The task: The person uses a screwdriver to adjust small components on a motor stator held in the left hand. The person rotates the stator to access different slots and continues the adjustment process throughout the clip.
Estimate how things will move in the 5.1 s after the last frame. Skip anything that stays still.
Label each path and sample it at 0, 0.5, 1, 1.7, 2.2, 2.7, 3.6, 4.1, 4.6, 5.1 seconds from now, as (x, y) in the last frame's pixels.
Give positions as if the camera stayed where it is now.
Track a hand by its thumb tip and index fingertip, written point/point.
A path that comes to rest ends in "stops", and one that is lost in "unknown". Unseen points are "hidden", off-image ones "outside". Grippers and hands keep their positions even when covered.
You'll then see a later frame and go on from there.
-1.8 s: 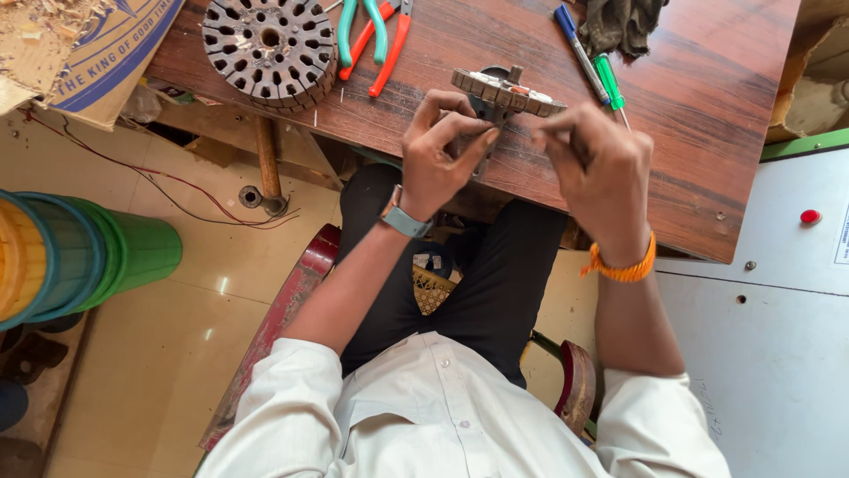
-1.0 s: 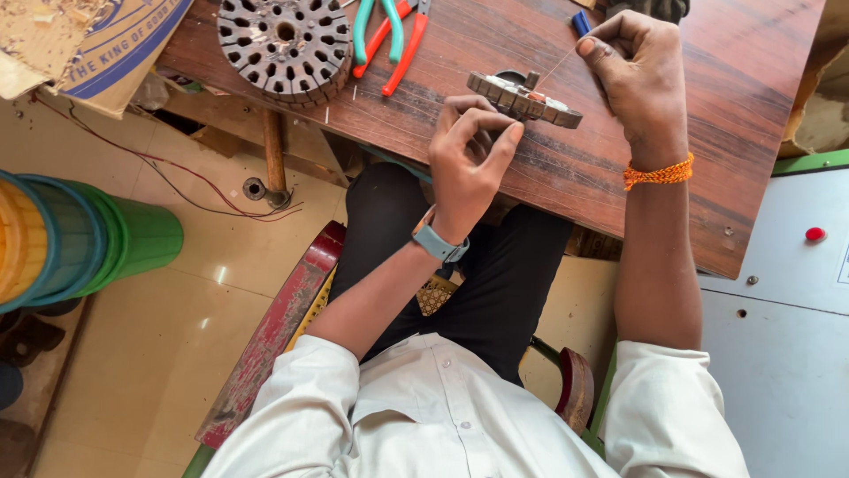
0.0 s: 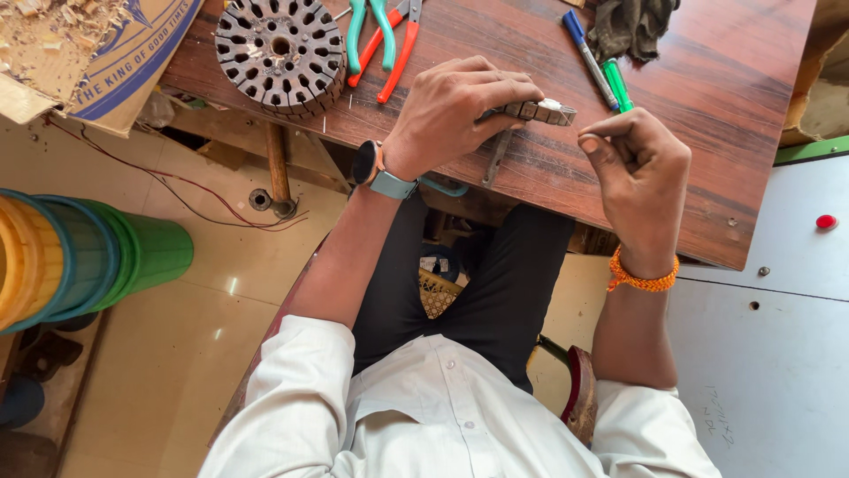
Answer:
small slotted motor stator on a shaft: (528, 110) (533, 109) (533, 106) (510, 104) (524, 102) (533, 110) (534, 112) (526, 110) (519, 107) (533, 108)
thin copper wire: (564, 133) (537, 138) (510, 147) (524, 127) (541, 74) (571, 88) (530, 139) (521, 165) (534, 93) (544, 71)
left hand: (519, 124)/(536, 89) (520, 123)/(540, 90) (515, 125)/(546, 90) (505, 143)/(498, 134) (513, 122)/(511, 121) (523, 126)/(538, 89) (521, 128)/(540, 92) (516, 148)/(508, 140) (511, 128)/(497, 133) (531, 137)/(519, 107)
right hand: (581, 140)/(587, 140) (550, 159)/(551, 159) (517, 170)/(510, 163) (538, 125)/(546, 128) (554, 53)/(556, 55) (592, 78)/(596, 84) (540, 147)/(540, 145) (534, 181)/(534, 173) (551, 79)/(553, 81) (565, 37)/(565, 38)

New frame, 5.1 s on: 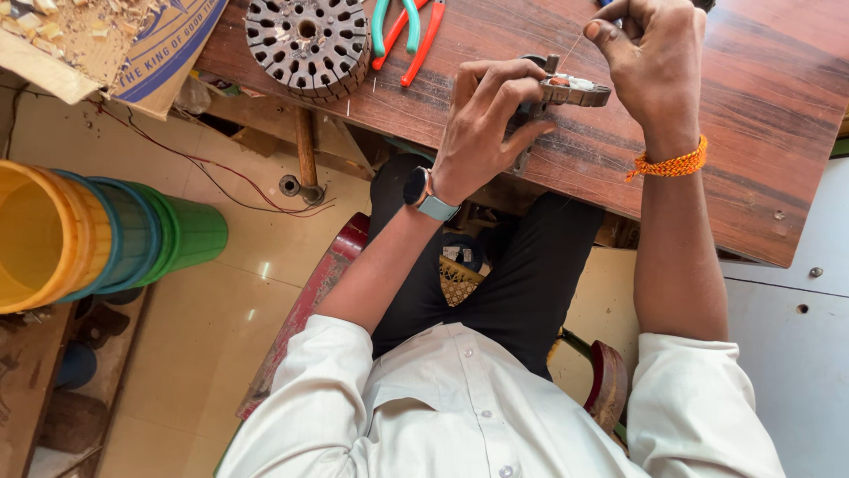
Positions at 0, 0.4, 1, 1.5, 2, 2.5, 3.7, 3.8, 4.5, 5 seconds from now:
thin copper wire: (570, 52) (608, 75) (576, 123) (544, 137) (558, 137) (561, 67) (582, 116) (564, 124) (557, 137) (565, 70)
left hand: (554, 120)/(542, 88) (553, 110)/(568, 72) (557, 117)/(566, 76) (538, 118)/(565, 103) (543, 121)/(528, 117) (547, 106)/(533, 107) (554, 113)/(576, 73) (554, 115)/(576, 75) (552, 124)/(532, 118) (551, 111)/(535, 113)
right hand: (595, 15)/(595, 16) (633, 62)/(641, 69) (595, 129)/(601, 130) (558, 155)/(552, 152) (580, 141)/(583, 140) (578, 48)/(582, 52) (600, 112)/(603, 112) (583, 129)/(584, 127) (574, 145)/(574, 141) (582, 49)/(582, 52)

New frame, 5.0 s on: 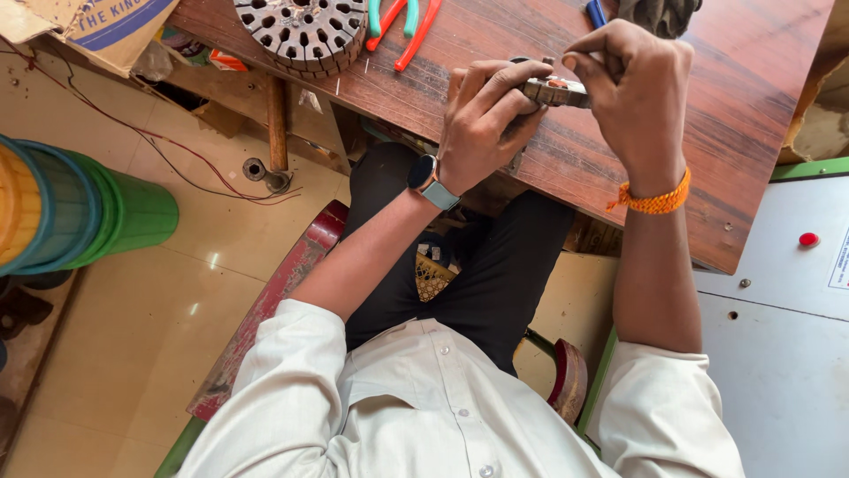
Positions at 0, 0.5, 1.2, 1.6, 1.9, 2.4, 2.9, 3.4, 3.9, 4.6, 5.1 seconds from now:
thin copper wire: (560, 70) (581, 53) (575, 117) (545, 122) (532, 138) (550, 126) (559, 62) (590, 60) (566, 121) (537, 146) (558, 82)
left hand: (543, 110)/(528, 110) (551, 113)/(573, 72) (546, 117)/(571, 76) (540, 114)/(561, 75) (526, 119)/(551, 103) (541, 124)/(525, 117) (541, 106)/(528, 104) (547, 114)/(572, 64) (543, 115)/(567, 77) (546, 127)/(532, 120) (541, 110)/(528, 112)
right hand: (577, 52)/(578, 54) (595, 26)/(599, 28) (597, 113)/(606, 114) (557, 132)/(561, 132) (538, 153)/(539, 153) (570, 130)/(570, 129) (582, 45)/(583, 47) (610, 37)/(614, 43) (583, 118)/(588, 118) (547, 160)/(548, 153) (578, 75)/(579, 79)

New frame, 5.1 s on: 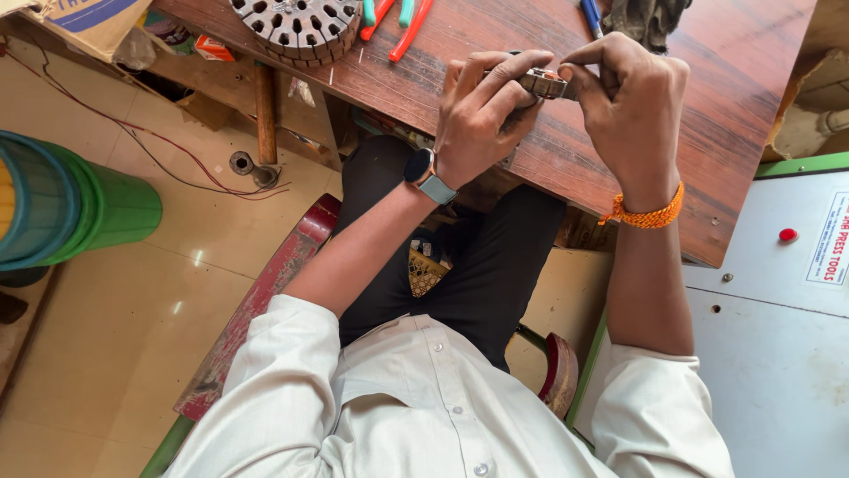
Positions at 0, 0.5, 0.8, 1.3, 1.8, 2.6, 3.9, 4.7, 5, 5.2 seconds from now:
small slotted motor stator on a shaft: (541, 84) (544, 82) (551, 83) (560, 91) (559, 93) (547, 79) (548, 82) (557, 90) stops
thin copper wire: (556, 73) (558, 68) (561, 49) (598, 62) (570, 113) (521, 142) (569, 50) (593, 93) (569, 110) (548, 119)
left hand: (538, 101)/(525, 103) (541, 103)/(526, 104) (545, 100)/(531, 98) (548, 108)/(585, 49) (544, 113)/(573, 70) (518, 123)/(526, 114) (538, 100)/(529, 98) (550, 110)/(584, 48) (548, 109)/(578, 69) (546, 108)/(574, 71)
right hand: (576, 66)/(577, 70) (582, 60)/(585, 65) (574, 19)/(580, 18) (618, 46)/(621, 49) (588, 112)/(591, 111) (521, 161)/(524, 156) (590, 19)/(590, 19) (612, 89)/(616, 89) (584, 110)/(589, 109) (556, 127)/(558, 121)

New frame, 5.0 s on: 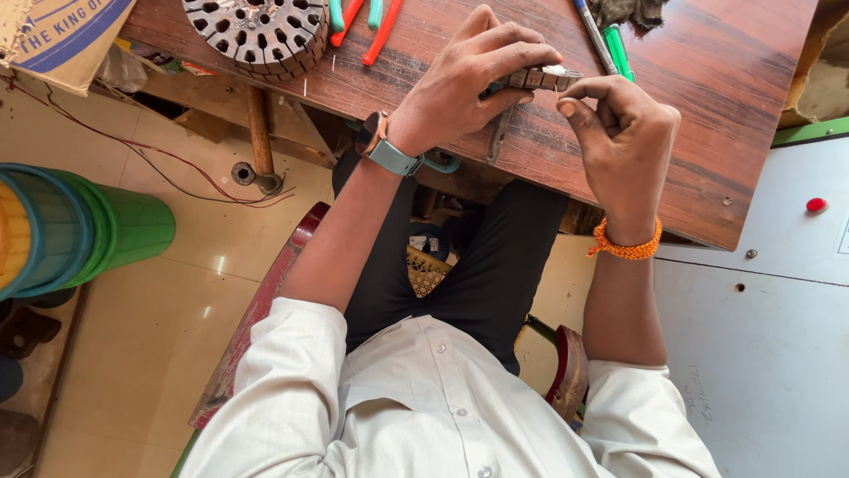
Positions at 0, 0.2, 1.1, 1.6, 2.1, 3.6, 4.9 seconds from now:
thin copper wire: (548, 98) (528, 109) (540, 102) (535, 48) (564, 36) (512, 118) (528, 50)
left hand: (527, 98)/(553, 54) (525, 97)/(548, 57) (519, 101)/(500, 95) (522, 97)/(503, 95) (530, 96)/(550, 32) (515, 99)/(538, 56) (516, 92)/(497, 91)
right hand: (564, 97)/(568, 95) (537, 116)/(538, 111) (561, 99)/(563, 98) (550, 20)/(550, 23) (579, 3)/(587, 17) (517, 132)/(519, 128) (547, 31)/(547, 35)

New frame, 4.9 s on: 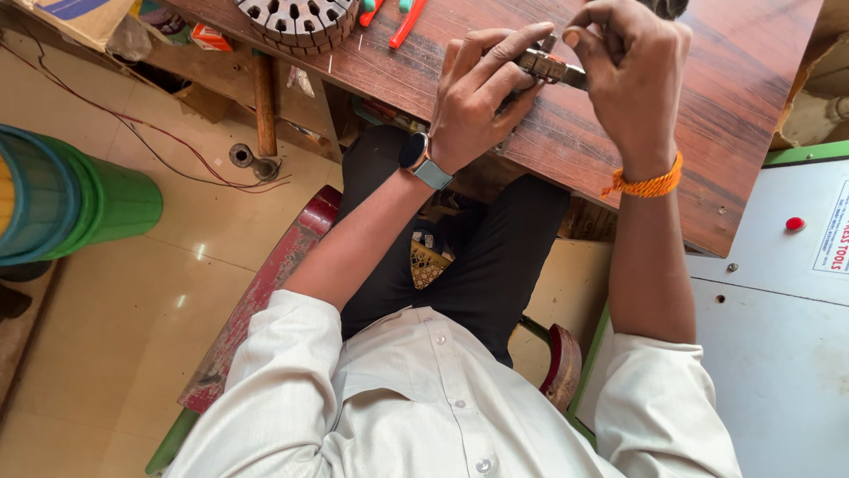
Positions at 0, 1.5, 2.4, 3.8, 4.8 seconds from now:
thin copper wire: (558, 45) (533, 118) (560, 47) (555, 104) (519, 118)
left hand: (543, 85)/(526, 82) (529, 97)/(558, 85) (542, 86)/(525, 89) (542, 94)/(564, 56) (522, 92)/(557, 59)
right hand: (578, 28)/(578, 31) (535, 133)/(540, 127) (577, 31)/(580, 34) (569, 111)/(570, 108) (517, 131)/(525, 122)

